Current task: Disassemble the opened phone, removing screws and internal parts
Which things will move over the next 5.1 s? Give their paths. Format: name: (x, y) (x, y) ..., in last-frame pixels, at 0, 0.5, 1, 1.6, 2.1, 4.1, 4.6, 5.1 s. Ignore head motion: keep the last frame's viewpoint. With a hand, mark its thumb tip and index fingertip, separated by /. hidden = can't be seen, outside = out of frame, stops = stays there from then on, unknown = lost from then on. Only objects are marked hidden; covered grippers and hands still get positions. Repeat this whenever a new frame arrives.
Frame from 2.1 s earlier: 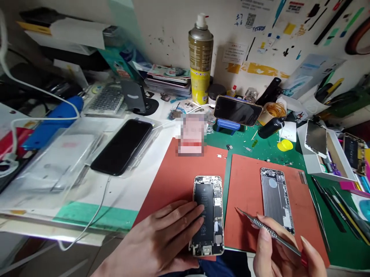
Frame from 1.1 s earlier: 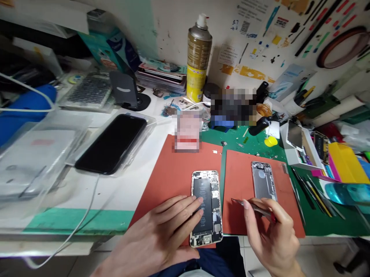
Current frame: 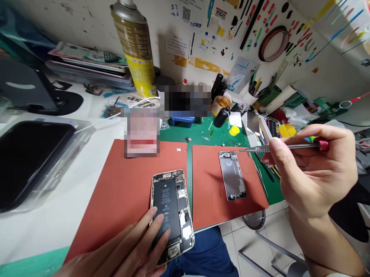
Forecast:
silver precision screwdriver with red cap: (282, 147) (258, 137) (225, 145) (187, 162) (184, 163) (177, 159) (179, 158) (179, 165)
right hand: (271, 143)/(297, 137) (249, 137)/(267, 124) (217, 145)/(226, 136) (182, 167)/(185, 163) (178, 168)/(181, 162) (180, 172)/(164, 172) (178, 171)/(164, 168) (179, 169)/(177, 172)

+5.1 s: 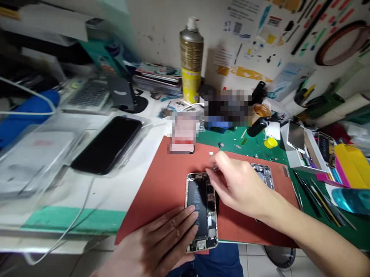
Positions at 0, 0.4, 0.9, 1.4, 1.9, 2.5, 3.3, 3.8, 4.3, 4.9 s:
silver precision screwdriver with red cap: (214, 168) (214, 168) (214, 170) (227, 166) (233, 164) (252, 157) (219, 168) (236, 190) (220, 189) (223, 191)
left hand: (191, 251)/(197, 229) (189, 255)/(194, 231) (189, 255)/(194, 230) (182, 209)/(189, 197) (204, 175)/(205, 177) (197, 158)/(200, 159) (187, 220)/(194, 198) (192, 255)/(203, 223) (195, 258)/(204, 225) (185, 263)/(206, 242)
right hand: (213, 173)/(211, 175) (210, 173)/(212, 174) (210, 174)/(212, 169) (221, 166)/(229, 161) (231, 159)/(239, 157) (247, 154)/(256, 152) (216, 173)/(217, 169) (232, 191)/(235, 190) (221, 196)/(220, 206) (223, 197)/(225, 209)

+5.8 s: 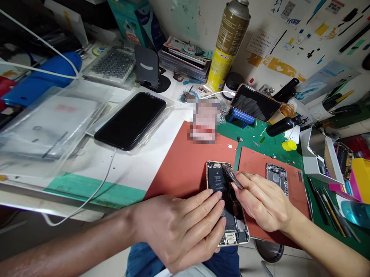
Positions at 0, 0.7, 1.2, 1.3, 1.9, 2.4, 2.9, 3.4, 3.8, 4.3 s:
silver precision screwdriver with red cap: (236, 182) (230, 188) (230, 187) (231, 185) (231, 183) (231, 184) (233, 184) (233, 187) (231, 187) (230, 186)
right hand: (244, 195)/(238, 196) (230, 200)/(231, 206) (230, 198)/(227, 203) (230, 197)/(229, 201) (232, 198)/(230, 200) (232, 198)/(231, 201) (233, 195)/(231, 200) (235, 203)/(229, 201) (231, 207)/(228, 201) (230, 201)/(229, 202)

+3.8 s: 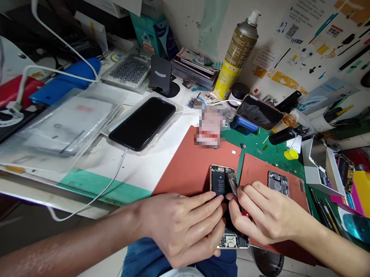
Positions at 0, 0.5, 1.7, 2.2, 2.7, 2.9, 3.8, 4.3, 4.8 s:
silver precision screwdriver with red cap: (235, 192) (234, 191) (273, 169) (268, 167) (273, 166) (273, 165) (277, 164) (272, 164) (267, 167)
opened phone with black battery exposed: (227, 205) (227, 205) (220, 202) stops
left hand: (218, 255)/(223, 224) (219, 257)/(223, 224) (208, 236)/(216, 222) (230, 170)/(233, 165) (239, 164)/(236, 169) (240, 160)/(236, 166) (224, 147)/(225, 148) (222, 153)/(225, 150) (225, 155)/(228, 152)
right hand: (234, 212)/(232, 205) (234, 206)/(233, 207) (267, 171)/(276, 170) (274, 165)/(276, 167) (278, 162)/(278, 167) (279, 161)/(280, 165) (279, 161)/(282, 165) (274, 161)/(278, 166) (268, 166)/(274, 170)

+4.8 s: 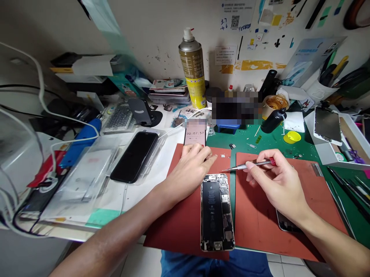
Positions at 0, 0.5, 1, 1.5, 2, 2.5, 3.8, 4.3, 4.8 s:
silver precision screwdriver with red cap: (249, 165) (242, 172) (242, 173) (242, 172) (246, 166) (259, 161) (262, 162) (259, 163) (266, 166)
left hand: (210, 163)/(216, 158) (214, 175)/(215, 177) (216, 176)/(217, 177) (220, 180)/(220, 179) (216, 174)/(216, 177) (212, 158)/(212, 160) (211, 159)/(213, 158) (204, 250)/(216, 228) outside/(221, 264)
right hand: (248, 165)/(258, 166) (239, 175)/(247, 175) (238, 176)/(247, 176) (239, 174)/(249, 174) (246, 165)/(257, 167) (260, 160)/(270, 162) (261, 161)/(271, 164) (259, 164)/(269, 164) (262, 166)/(276, 165)

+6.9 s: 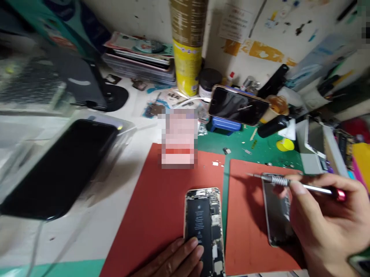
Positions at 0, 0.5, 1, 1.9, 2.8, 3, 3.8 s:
silver precision screwdriver with red cap: (298, 185) outside outside (265, 211) (204, 203) (201, 203) (193, 205)
right hand: (286, 186)/(313, 187) outside outside (256, 215)/(270, 211) (205, 206)/(205, 206) (205, 207)/(204, 208) (185, 209)/(189, 212)

